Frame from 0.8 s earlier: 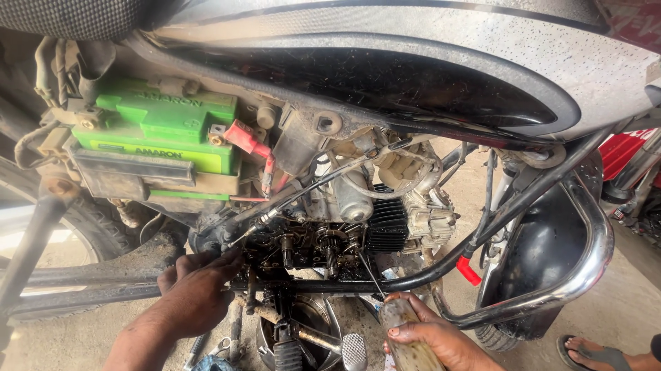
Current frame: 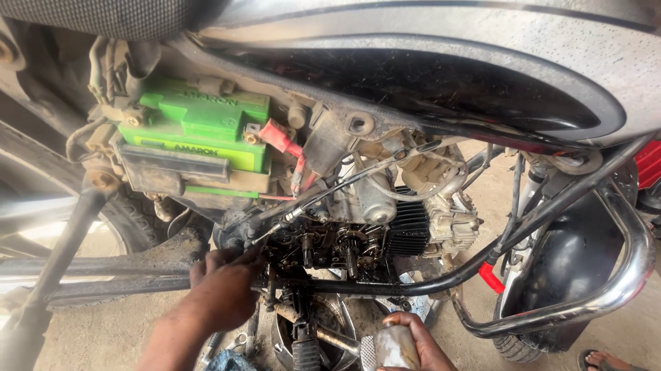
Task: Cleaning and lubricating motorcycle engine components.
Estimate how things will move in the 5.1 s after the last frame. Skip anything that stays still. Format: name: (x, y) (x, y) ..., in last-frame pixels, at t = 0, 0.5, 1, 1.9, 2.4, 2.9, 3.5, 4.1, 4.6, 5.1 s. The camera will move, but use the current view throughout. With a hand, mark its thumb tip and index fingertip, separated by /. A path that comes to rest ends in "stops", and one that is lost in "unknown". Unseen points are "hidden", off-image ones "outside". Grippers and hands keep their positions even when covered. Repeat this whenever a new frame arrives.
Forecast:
translucent squeeze bottle with long thin nozzle: (396, 349) (383, 349) (374, 350) (358, 334) (375, 337) (371, 350) (367, 362) (388, 365) (412, 349) (423, 342)
left hand: (248, 289)/(268, 257) (273, 308)/(271, 310) (267, 301)/(268, 297) (249, 253)/(254, 257) (231, 255)/(237, 257) (226, 259)/(237, 263) (223, 264)/(236, 263) (226, 266)/(232, 270) (225, 263)/(228, 269) (231, 261)/(232, 265)

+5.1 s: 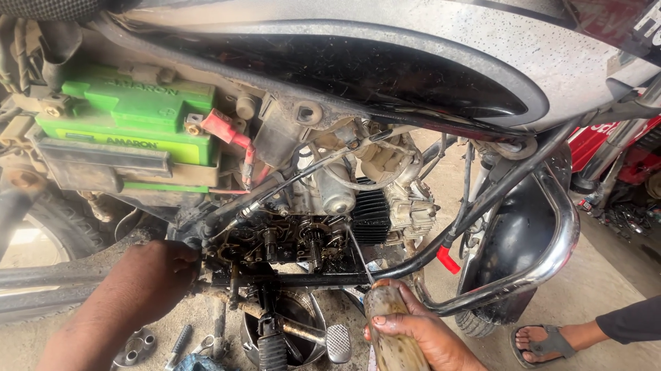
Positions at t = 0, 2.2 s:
left hand: (195, 265)/(196, 269) (207, 279)/(202, 263)
right hand: (381, 318)/(378, 287) outside

